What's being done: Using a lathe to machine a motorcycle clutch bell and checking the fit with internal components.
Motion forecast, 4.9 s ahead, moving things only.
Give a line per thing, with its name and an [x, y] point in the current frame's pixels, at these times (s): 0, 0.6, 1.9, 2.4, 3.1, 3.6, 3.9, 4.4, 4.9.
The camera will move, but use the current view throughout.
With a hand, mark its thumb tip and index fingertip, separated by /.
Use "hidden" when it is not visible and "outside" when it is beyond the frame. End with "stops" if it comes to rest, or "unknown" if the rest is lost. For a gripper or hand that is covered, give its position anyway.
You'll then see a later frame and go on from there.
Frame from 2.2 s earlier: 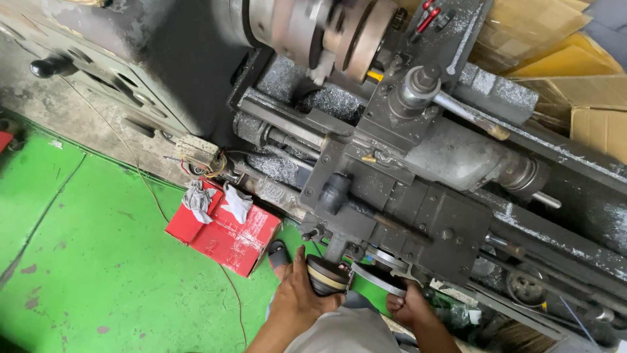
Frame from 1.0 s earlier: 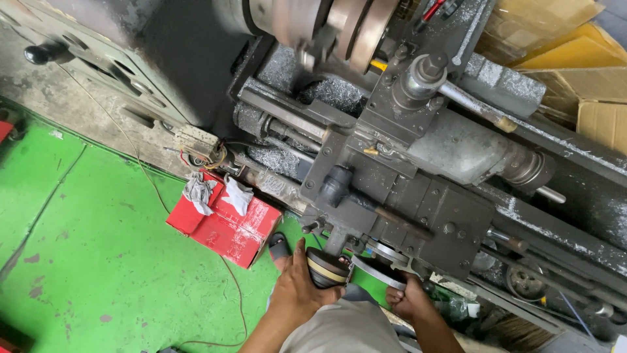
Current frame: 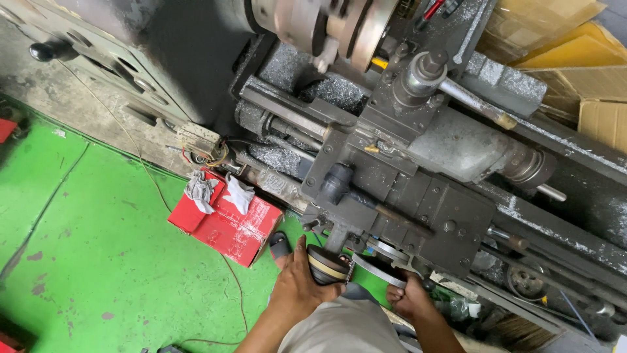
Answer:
dark handwheel with yellow band: [328, 266] [321, 268] [313, 266] stops
left hand: [344, 289]/[301, 236] [294, 257]/[316, 248] [402, 296]/[360, 253] [402, 291]/[366, 258] [392, 288]/[366, 259] [400, 291]/[366, 261] [386, 275]/[361, 248] [409, 286]/[373, 257] [400, 280]/[375, 257]
right hand: [402, 272]/[396, 276] [399, 271]/[394, 271] [392, 269]/[393, 277] [390, 271]/[394, 277] [388, 272]/[391, 278] [394, 264]/[384, 271] [395, 281]/[389, 287] [380, 284]/[376, 287] [357, 285]/[365, 280]

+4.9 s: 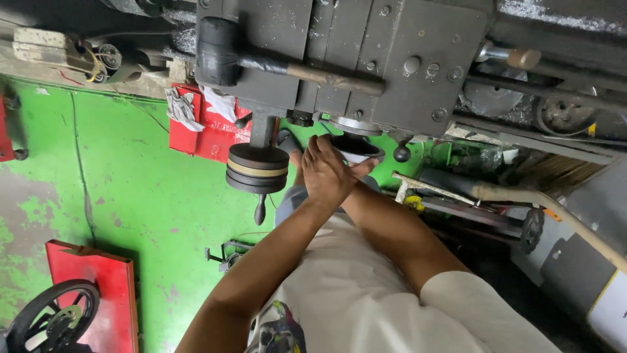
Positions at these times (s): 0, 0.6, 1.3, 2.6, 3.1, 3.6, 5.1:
dark handwheel with yellow band: [258, 169] [258, 169] [258, 169] [257, 169] [275, 157] [254, 164] [261, 162]
left hand: [365, 158]/[329, 138] [376, 162]/[326, 141] [374, 160]/[324, 139] [295, 191]/[221, 155] [227, 172]/[208, 136] [252, 190]/[208, 141] [268, 185]/[217, 138]
right hand: [345, 167]/[356, 159] [375, 186]/[379, 183] [359, 155]/[358, 158] [373, 139]/[377, 144] [385, 138]/[380, 149] stops

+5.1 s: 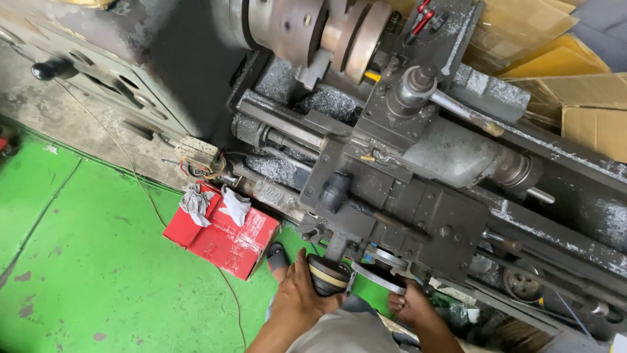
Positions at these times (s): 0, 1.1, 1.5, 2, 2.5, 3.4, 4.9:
left hand: [344, 297]/[301, 248] [344, 297]/[301, 248] [344, 298]/[302, 248] [313, 281]/[313, 253] [294, 268]/[328, 267] [411, 315]/[367, 274] [400, 297]/[365, 269]

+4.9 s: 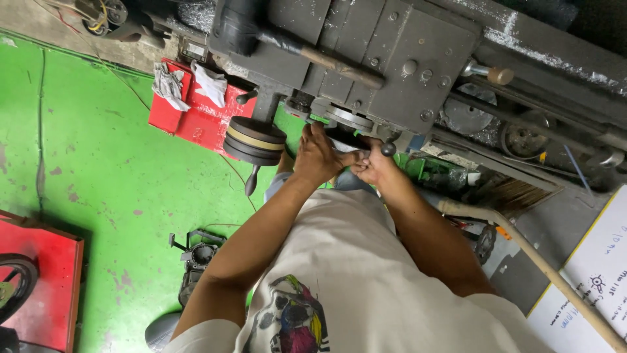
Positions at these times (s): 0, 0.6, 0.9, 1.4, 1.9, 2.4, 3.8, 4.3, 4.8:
dark handwheel with yellow band: [255, 141] [255, 141] [255, 141] [258, 144] [260, 142] [254, 136] [270, 135] [273, 137] [275, 138]
left hand: [360, 158]/[323, 131] [347, 158]/[322, 126] [352, 200]/[331, 148] [284, 165]/[216, 109] [201, 112]/[200, 111] [255, 152]/[228, 107] [274, 154]/[227, 109] [278, 157]/[228, 110] [279, 159]/[230, 112]
right hand: [358, 142]/[360, 149] [360, 143]/[361, 149] [360, 141]/[363, 149] [364, 138]/[365, 150] [367, 136]/[369, 146] [375, 136]/[376, 145] [375, 137]/[371, 143] stops

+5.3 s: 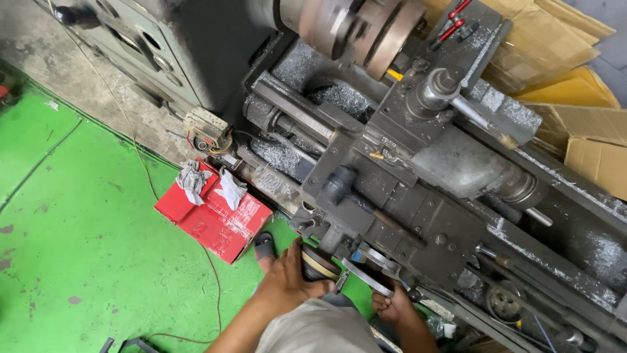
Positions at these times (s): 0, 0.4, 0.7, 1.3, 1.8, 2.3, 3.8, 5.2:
left hand: [335, 285]/[296, 237] [294, 255]/[319, 259] [339, 293]/[300, 237] [397, 301]/[358, 260] [392, 300]/[354, 265] [390, 298]/[352, 262] [281, 239]/[270, 231] [337, 289]/[298, 233]

